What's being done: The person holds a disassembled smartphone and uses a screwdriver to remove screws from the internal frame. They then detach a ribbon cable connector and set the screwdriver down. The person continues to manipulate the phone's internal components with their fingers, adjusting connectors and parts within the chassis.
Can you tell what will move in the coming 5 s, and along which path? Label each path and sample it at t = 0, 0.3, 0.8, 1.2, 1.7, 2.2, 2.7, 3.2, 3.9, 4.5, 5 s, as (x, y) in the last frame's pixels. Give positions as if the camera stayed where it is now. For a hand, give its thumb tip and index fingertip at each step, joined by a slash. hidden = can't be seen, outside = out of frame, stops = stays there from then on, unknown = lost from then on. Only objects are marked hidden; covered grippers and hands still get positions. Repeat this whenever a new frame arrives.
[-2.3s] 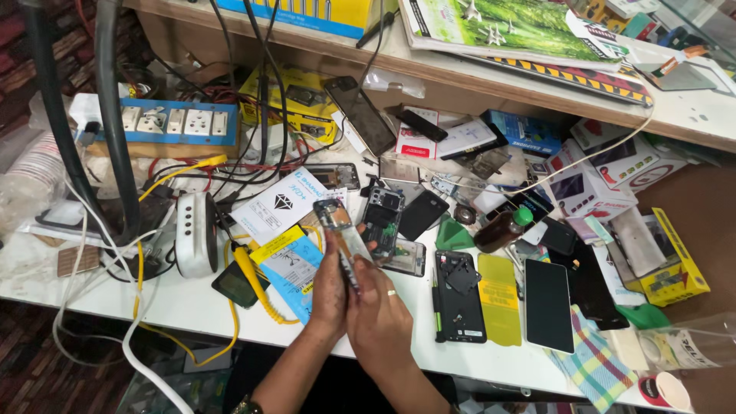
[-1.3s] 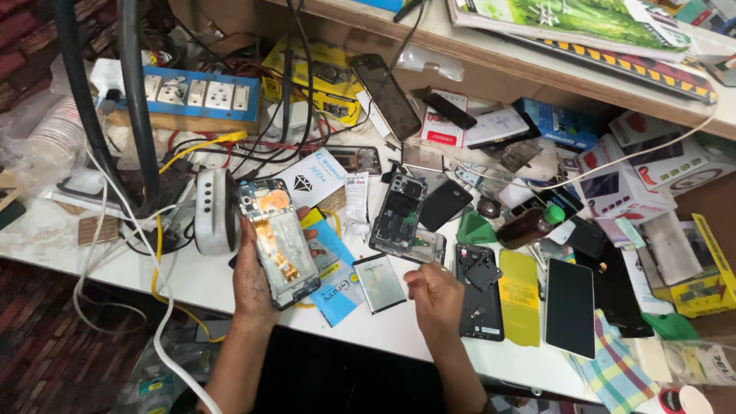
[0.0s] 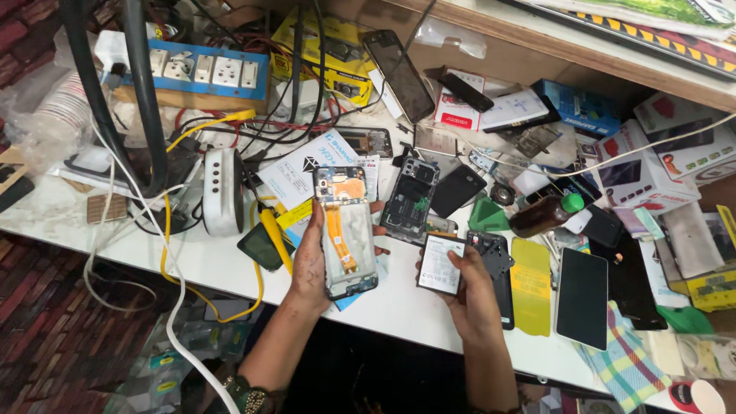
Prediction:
open smartphone chassis with copper shield: (346, 232) (359, 234) (367, 223) (373, 225) (381, 227) (386, 229) (394, 235) (387, 232) (390, 238) (400, 250) (402, 235)
flat phone battery: (442, 265) (506, 276) (452, 275) (460, 251) (419, 246) (398, 256) (399, 255) (389, 244) (392, 254) (396, 271) (403, 265)
left hand: (310, 203)/(360, 191) (327, 203)/(374, 194) (331, 196)/(381, 184) (342, 200)/(385, 185) (352, 208)/(403, 198) (360, 210)/(411, 200) (368, 224)/(412, 212) (349, 199)/(419, 205) (359, 211)/(416, 211) (371, 236)/(424, 234) (373, 209)/(420, 218)
right hand: (461, 254)/(445, 244) (535, 264)/(489, 234) (489, 258)/(453, 247) (497, 239)/(474, 219) (404, 250)/(453, 206) (379, 256)/(436, 207) (368, 263)/(426, 208) (437, 247)/(443, 232) (416, 266)/(442, 230) (406, 273)/(424, 233) (423, 253)/(440, 235)

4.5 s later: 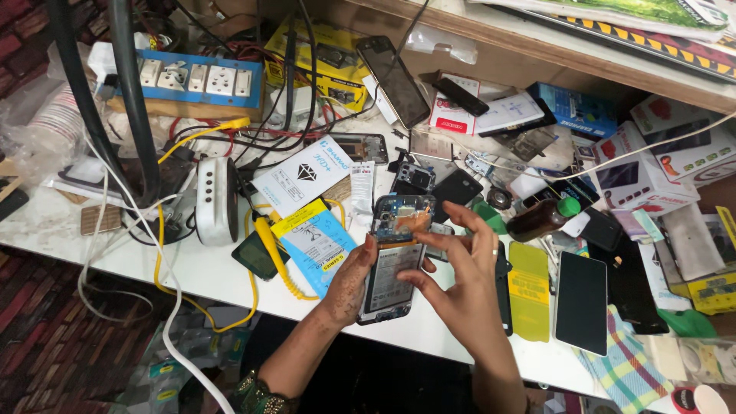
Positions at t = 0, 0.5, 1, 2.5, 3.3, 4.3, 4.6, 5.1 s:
open smartphone chassis with copper shield: (394, 255) (397, 240) (397, 221) (386, 211) (396, 216) (399, 225) (401, 231) (397, 238)
flat phone battery: (390, 277) (397, 271) (399, 246) (433, 248) (403, 252) (397, 254) (397, 256) (396, 260)
left hand: (365, 241)/(419, 239) (367, 214)/(415, 223) (369, 188)/(421, 200) (351, 176)/(408, 174) (368, 182)/(434, 201) (370, 199)/(414, 206) (376, 208)/(418, 220) (407, 249)/(425, 225)
right hand: (400, 278)/(418, 238) (418, 258)/(434, 239) (427, 237)/(428, 221) (471, 243)/(487, 232) (439, 247)/(439, 229) (415, 247)/(422, 221) (408, 248)/(421, 220) (412, 251)/(455, 217)

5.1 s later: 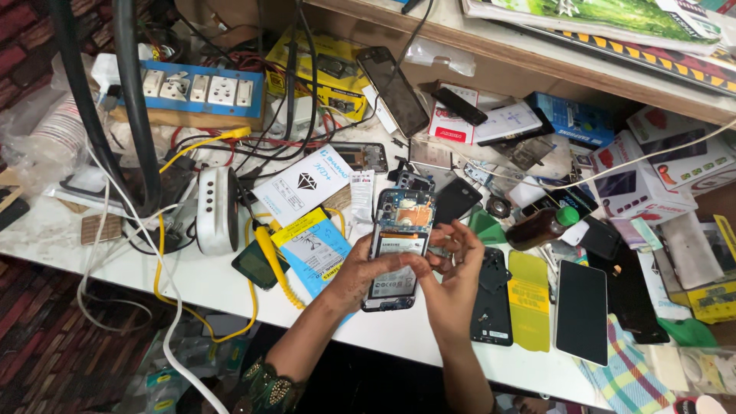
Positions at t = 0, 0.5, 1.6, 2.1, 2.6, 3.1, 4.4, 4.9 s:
open smartphone chassis with copper shield: (397, 246) (377, 232) (394, 247) (399, 249) (401, 250) (404, 246) stops
flat phone battery: (396, 268) (379, 247) (390, 267) stops
left hand: (407, 257)/(424, 233) (385, 233)/(399, 199) (404, 268)/(409, 245) (405, 273)/(411, 249) (405, 276)/(412, 248) (405, 273)/(414, 245) (409, 271)/(414, 230) (408, 269)/(413, 233)
right hand: (412, 259)/(454, 224) (401, 273)/(397, 260) (436, 264)/(461, 233) (418, 244)/(429, 213) (417, 246)/(431, 215) (423, 240)/(435, 213) (420, 240)/(419, 216) (419, 237)/(415, 215)

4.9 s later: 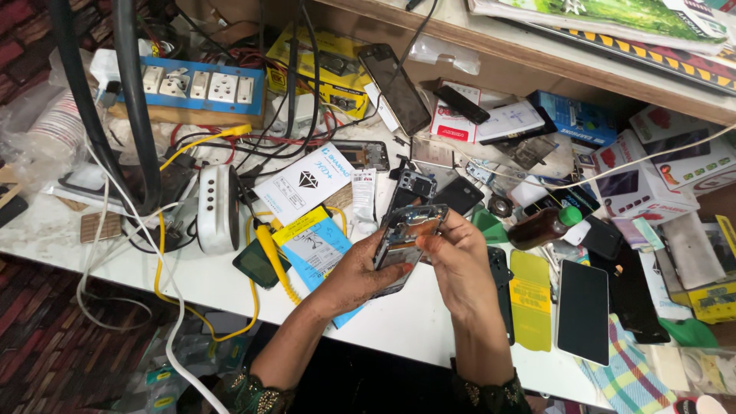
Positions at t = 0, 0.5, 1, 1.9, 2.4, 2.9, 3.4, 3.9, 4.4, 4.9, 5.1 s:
open smartphone chassis with copper shield: (405, 246) (411, 237) (423, 225) (417, 228) stops
flat phone battery: (397, 267) (404, 258) (416, 245) (411, 246) stops
left hand: (409, 270)/(414, 234) (419, 262)/(423, 229) (427, 248)/(435, 213) (422, 249)/(426, 219) (421, 249)/(426, 219) (421, 251)/(428, 219) (423, 251)/(427, 221) (420, 253)/(426, 218) (420, 252)/(424, 221) stops
right hand: (421, 238)/(417, 217) (431, 231)/(430, 212) (443, 216)/(442, 206) (441, 224)/(436, 206) (438, 223)/(433, 204) (435, 224)/(433, 205) (437, 222)/(433, 209) (434, 221)/(431, 207) stops

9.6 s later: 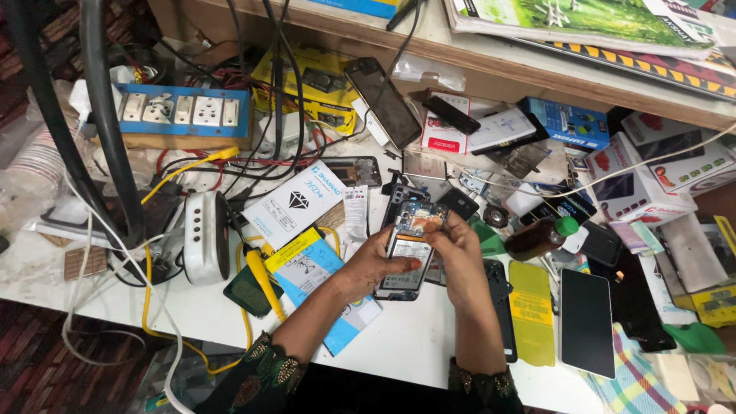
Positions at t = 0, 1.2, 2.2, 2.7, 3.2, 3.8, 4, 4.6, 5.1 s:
open smartphone chassis with copper shield: (411, 247) (396, 238) (392, 240) stops
flat phone battery: (406, 263) (395, 251) (393, 255) stops
left hand: (415, 267)/(418, 235) (400, 239)/(406, 215) (390, 228)/(389, 202) stops
right hand: (428, 236)/(424, 220) (400, 261)/(402, 243) (398, 265)/(402, 250) stops

